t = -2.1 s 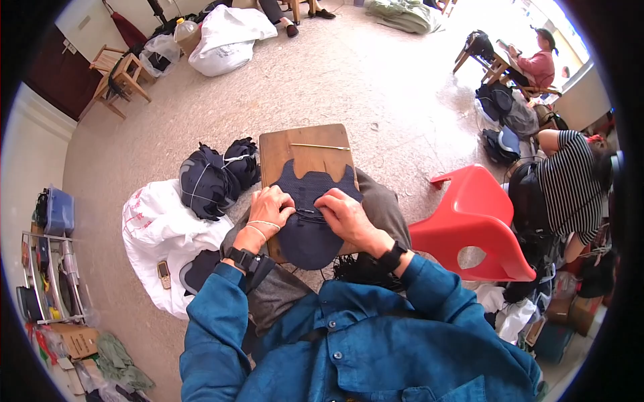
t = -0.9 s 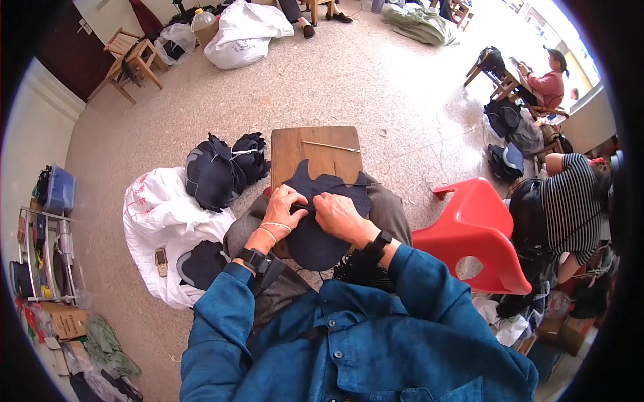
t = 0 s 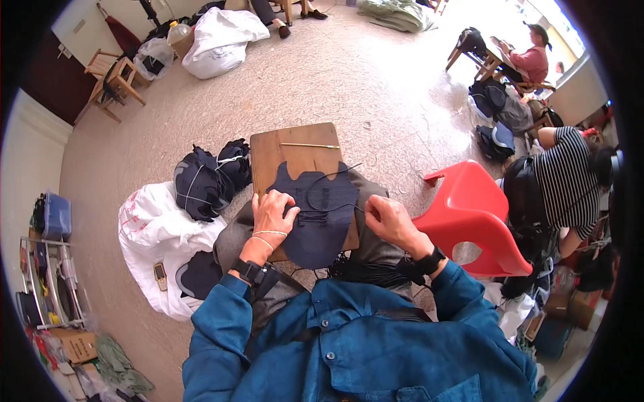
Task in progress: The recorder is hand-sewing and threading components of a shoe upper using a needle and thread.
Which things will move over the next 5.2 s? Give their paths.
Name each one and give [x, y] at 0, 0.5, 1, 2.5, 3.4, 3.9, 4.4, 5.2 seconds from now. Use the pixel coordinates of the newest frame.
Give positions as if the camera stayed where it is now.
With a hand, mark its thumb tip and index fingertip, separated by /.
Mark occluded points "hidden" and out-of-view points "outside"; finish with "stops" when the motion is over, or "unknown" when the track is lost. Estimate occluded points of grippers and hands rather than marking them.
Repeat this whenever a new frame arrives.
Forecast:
black shoelace with clear tips: [324, 208] [322, 193] [305, 179] [326, 209] [323, 204] [325, 203] [325, 205] [302, 209]
left hand: [297, 211]/[291, 204] [317, 209]/[314, 206] [327, 181]/[325, 170] [322, 210]/[319, 205] [321, 208]/[320, 198] [321, 204]/[319, 200] [320, 204]/[321, 201] [281, 211]/[278, 211]
right hand: [370, 213]/[374, 211] [340, 181]/[342, 178] [310, 158]/[314, 157] [340, 209]/[341, 206] [336, 204]/[336, 201] [337, 201]/[334, 197] stops

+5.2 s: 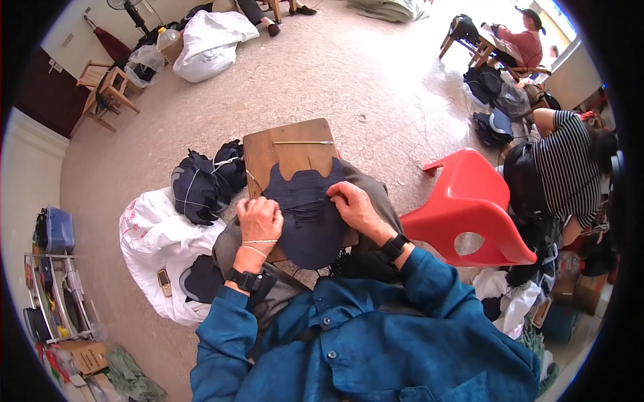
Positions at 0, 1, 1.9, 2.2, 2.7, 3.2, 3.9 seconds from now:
left hand: [278, 210]/[276, 211] [291, 204]/[289, 201] [260, 182]/[255, 185] [258, 182]/[255, 182] [265, 200]/[268, 199] [286, 210]/[283, 209] [285, 206]/[284, 206]
right hand: [336, 197]/[332, 192] [301, 205]/[300, 202] [322, 196]/[319, 193] [322, 196]/[319, 193] [329, 185]/[327, 188] [326, 197]/[324, 198] [314, 222]/[313, 221]

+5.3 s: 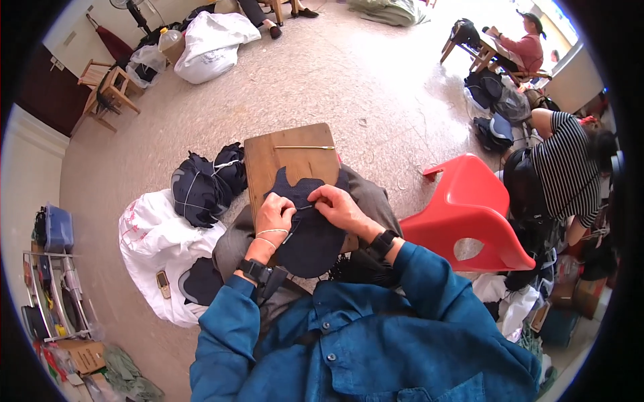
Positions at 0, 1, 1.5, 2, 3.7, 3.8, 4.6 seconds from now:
black shoelace with clear tips: [303, 212] [296, 217] [316, 217] [314, 217] [323, 217] [322, 217] [323, 210]
left hand: [293, 210]/[290, 209] [292, 215]/[288, 213] [289, 211]/[288, 212] [297, 212]/[290, 213] [318, 216]/[317, 211] [318, 216]/[317, 211] [321, 216]/[320, 200]
right hand: [316, 204]/[312, 201] [302, 215]/[301, 209] [367, 207]/[361, 202] [349, 216]/[349, 213] [339, 211]/[344, 213] [339, 210]/[344, 213] [339, 204]/[339, 202]

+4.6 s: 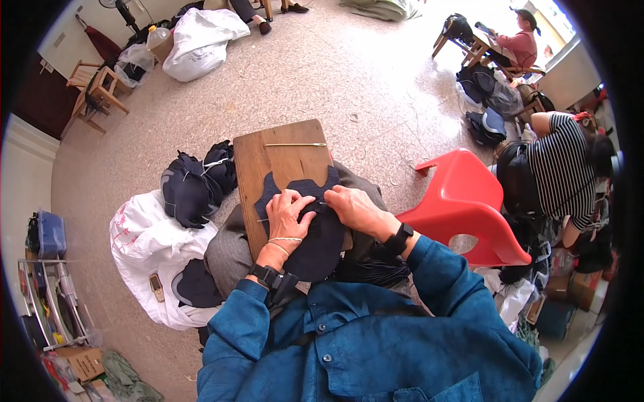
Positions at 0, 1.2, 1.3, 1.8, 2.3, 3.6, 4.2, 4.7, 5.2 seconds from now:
black shoelace with clear tips: [316, 209] [308, 207] [309, 207] [310, 209] [297, 212] [287, 215] [296, 213] stops
left hand: [314, 215]/[312, 199] [300, 205]/[300, 204] [298, 205]/[297, 205] [303, 206]/[305, 203] [279, 205]/[280, 204] [279, 211]/[279, 201] [282, 216]/[281, 207] [288, 216]/[284, 208] [288, 218]/[285, 209]
right hand: [331, 202]/[331, 200] [328, 197]/[322, 194] [329, 198]/[321, 194] [327, 198]/[320, 195] [328, 198]/[322, 197] [290, 212]/[290, 207] [304, 202]/[305, 201] [305, 208]/[307, 207] [301, 211]/[301, 210]

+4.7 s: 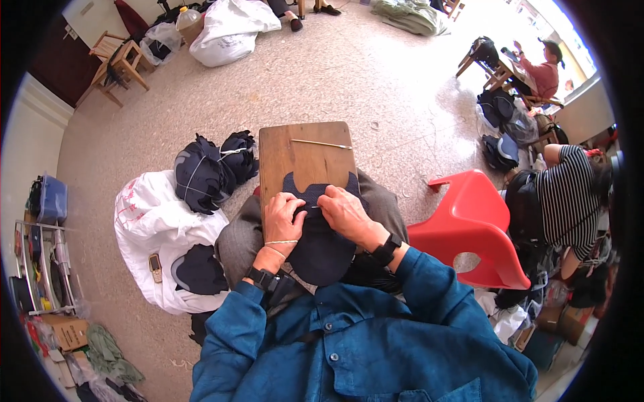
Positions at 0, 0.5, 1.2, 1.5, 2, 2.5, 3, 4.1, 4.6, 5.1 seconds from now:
black shoelace with clear tips: [314, 212] [311, 212] [311, 212] [312, 212] [309, 213] [306, 213] [300, 215] [297, 224] [301, 216] [316, 219]
left hand: [304, 212]/[302, 204] [304, 214]/[303, 206] [302, 209]/[299, 208] [303, 211]/[300, 207] [302, 212]/[299, 208] [297, 210]/[294, 205] [282, 207]/[282, 203] [276, 229]/[281, 228] [288, 212]/[288, 212] [297, 196]/[295, 194]
right hand: [323, 207]/[325, 206] [319, 209]/[318, 208] [327, 209]/[320, 201] [324, 210]/[319, 201] [318, 206]/[320, 207] [321, 209]/[317, 206] [321, 207]/[316, 206] [310, 219]/[306, 213] [324, 232]/[318, 223] [348, 214]/[343, 209]

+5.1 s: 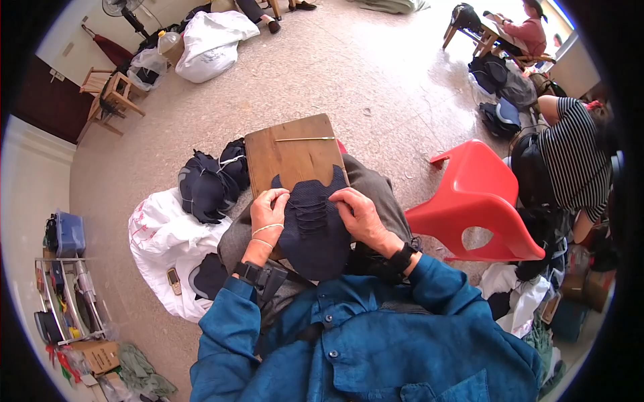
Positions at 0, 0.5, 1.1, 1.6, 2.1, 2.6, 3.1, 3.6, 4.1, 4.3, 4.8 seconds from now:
left hand: [288, 194]/[286, 192] [289, 200]/[287, 199] [288, 211]/[288, 210] [289, 211]/[288, 210] [291, 210]/[290, 208] [284, 210]/[282, 211] [287, 207]/[286, 208] [290, 211]/[288, 206] [294, 212]/[288, 208] stops
right hand: [338, 204]/[333, 200] [325, 209]/[318, 203] [315, 215]/[305, 206] stops

